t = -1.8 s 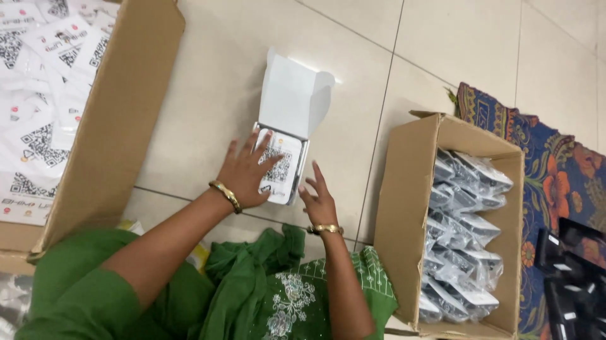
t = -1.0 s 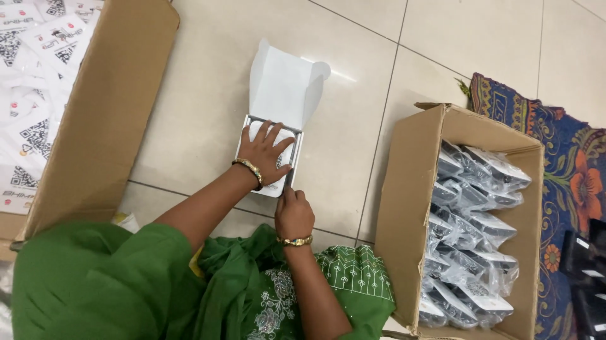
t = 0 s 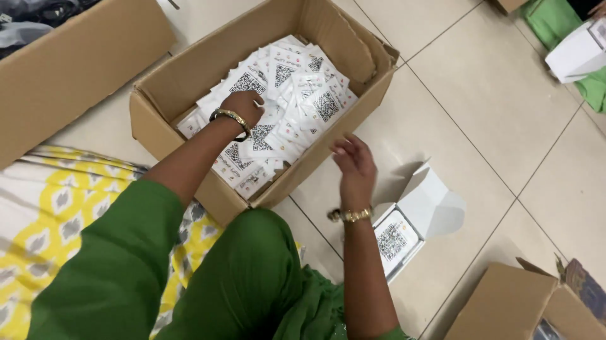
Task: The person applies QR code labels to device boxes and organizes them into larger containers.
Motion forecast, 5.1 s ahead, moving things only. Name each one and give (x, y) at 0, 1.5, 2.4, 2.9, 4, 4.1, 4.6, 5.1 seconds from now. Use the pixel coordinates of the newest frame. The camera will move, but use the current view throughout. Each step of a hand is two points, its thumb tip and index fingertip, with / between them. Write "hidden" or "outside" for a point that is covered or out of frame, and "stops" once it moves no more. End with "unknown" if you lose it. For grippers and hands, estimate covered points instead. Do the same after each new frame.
white product box: (396, 241) (396, 241) (396, 241) (396, 241) (396, 239) (395, 241) (395, 244) (409, 235)
QR code label packet: hidden (318, 116) (416, 229) (409, 226) (415, 244) (415, 244) (415, 244) (428, 235)
left hand: (263, 108)/(259, 106) (284, 140)/(278, 105) (351, 245)/(364, 218) (350, 253)/(365, 218) (350, 261)/(363, 220) (347, 260)/(354, 228) (355, 244)/(361, 199) (386, 215)/(385, 191)
right hand: (340, 154)/(346, 135) (321, 138)/(333, 126) (377, 247)/(399, 242) (359, 275)/(393, 229) (408, 262)/(416, 244) (403, 261)/(415, 244) (406, 252)/(423, 236) (356, 259)/(365, 242)

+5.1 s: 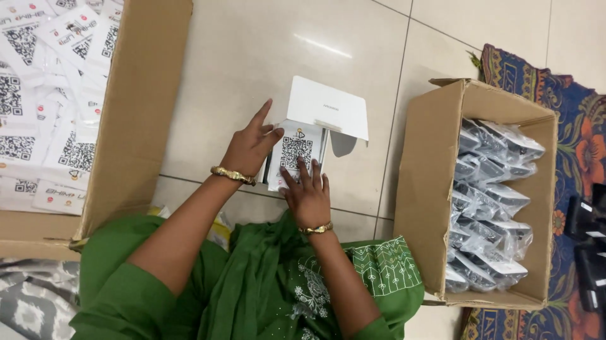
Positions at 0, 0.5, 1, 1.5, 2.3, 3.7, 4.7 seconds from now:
white product box: (301, 149) (302, 145) (301, 150) (297, 151) (301, 158) (287, 161) (295, 151)
QR code label packet: (295, 156) (305, 164) (305, 164) (305, 164) (305, 164) hidden hidden
left hand: (282, 130)/(271, 99) (277, 137)/(273, 99) (278, 140)/(278, 109) (289, 67)/(276, 62) (275, 169)/(285, 107) (275, 177)/(245, 141) (267, 174)/(278, 155)
right hand: (284, 188)/(283, 168) (335, 166)/(352, 157) (345, 93)/(381, 79) (378, 97)/(351, 106) (321, 175)/(339, 129) (306, 189)/(324, 163) (302, 185)/(302, 165)

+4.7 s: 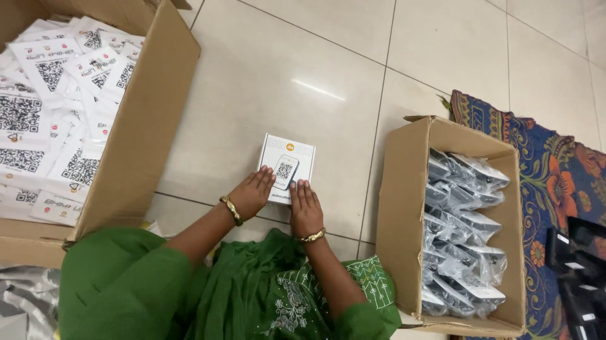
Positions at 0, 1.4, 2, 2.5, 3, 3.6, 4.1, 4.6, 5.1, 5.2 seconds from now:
white product box: outside outside outside (77, 150) (290, 168) (290, 175) (287, 182) (280, 175) stops
left hand: (261, 194)/(271, 175) outside outside (1, 167)/outside (280, 188)/(258, 166) (254, 209)/(259, 217) (288, 207)/(292, 198) (274, 219)/(272, 208) (268, 217)/(271, 209) (267, 217)/(269, 209)
right hand: (294, 203)/(293, 183) (93, 195)/(83, 166) (18, 324)/(9, 286) (137, 188)/(167, 139) (296, 199)/(303, 195) (296, 212)/(294, 214) (292, 222)/(293, 220) (329, 134)/(342, 122) (312, 122)/(311, 109) (311, 135)/(301, 122)

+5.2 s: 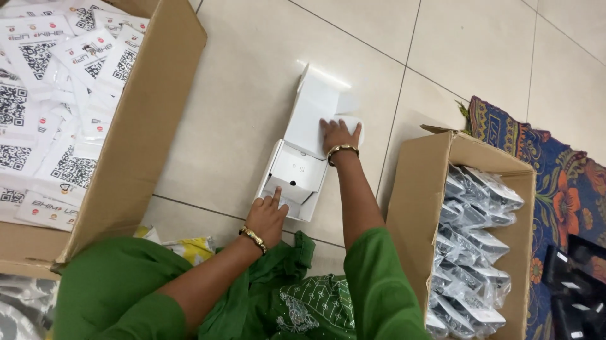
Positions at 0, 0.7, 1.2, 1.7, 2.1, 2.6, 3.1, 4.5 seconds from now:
QR code payment device: hidden hidden hidden (442, 300) (463, 310) (472, 311) (309, 191) (295, 177)
left hand: (275, 221)/(278, 213) (275, 221)/(279, 211) (361, 245)/(361, 235) (439, 304)/(441, 295) (457, 293)/(455, 284) (445, 280)/(434, 265) (285, 217)/(281, 216) (272, 207)/(305, 149)
right hand: (332, 135)/(322, 119) (295, 194)/(302, 144) (445, 288)/(448, 276) (453, 294)/(449, 306) (466, 315)/(515, 333) outside/(513, 331) (332, 159)/(334, 161) (298, 222)/(314, 156)

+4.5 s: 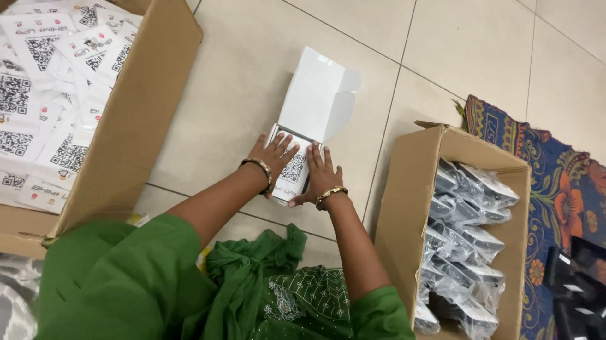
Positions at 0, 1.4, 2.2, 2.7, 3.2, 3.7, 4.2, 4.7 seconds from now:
white product box: (293, 162) (293, 162) (293, 162) (293, 162) (293, 162) (295, 178) (301, 177) (302, 177)
QR code label packet: hidden (82, 139) (289, 166) (284, 189) (293, 180) (291, 186) stops
left hand: (267, 198)/(300, 140) (70, 144)/(65, 133) (262, 184)/(267, 149) (271, 169)/(276, 146) (272, 210)/(272, 168) (269, 212)/(272, 169) (270, 203)/(268, 177) (274, 170)/(275, 138)
right hand: (293, 213)/(310, 147) (84, 116)/(114, 124) (306, 173)/(338, 151) (306, 184)/(311, 178) (310, 183)/(317, 176) (374, 123)/(353, 124) (349, 179)/(347, 170) (342, 179)/(344, 177)

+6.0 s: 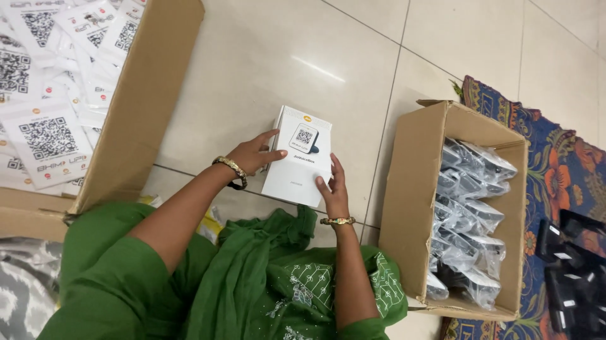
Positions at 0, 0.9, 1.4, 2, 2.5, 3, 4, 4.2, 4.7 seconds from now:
white product box: (298, 154) (284, 154) (287, 154) (281, 155) (279, 159) (286, 150) (352, 23) outside outside
left hand: (285, 154)/(274, 130) (277, 154)/(263, 175) (268, 172)/(247, 165) (259, 185)/(249, 187) (256, 193)/(244, 175) (253, 188)/(254, 128) (309, 60)/(331, 42) (319, 60)/(341, 38) (67, 176)/(61, 148)
right hand: (317, 177)/(333, 155) (313, 171)/(322, 154) (304, 181)/(321, 167) (289, 197)/(288, 195) (286, 202)/(290, 191) (283, 199)/(310, 168) (372, 104)/(352, 71) (380, 114)/(369, 86) (277, 144)/(280, 119)

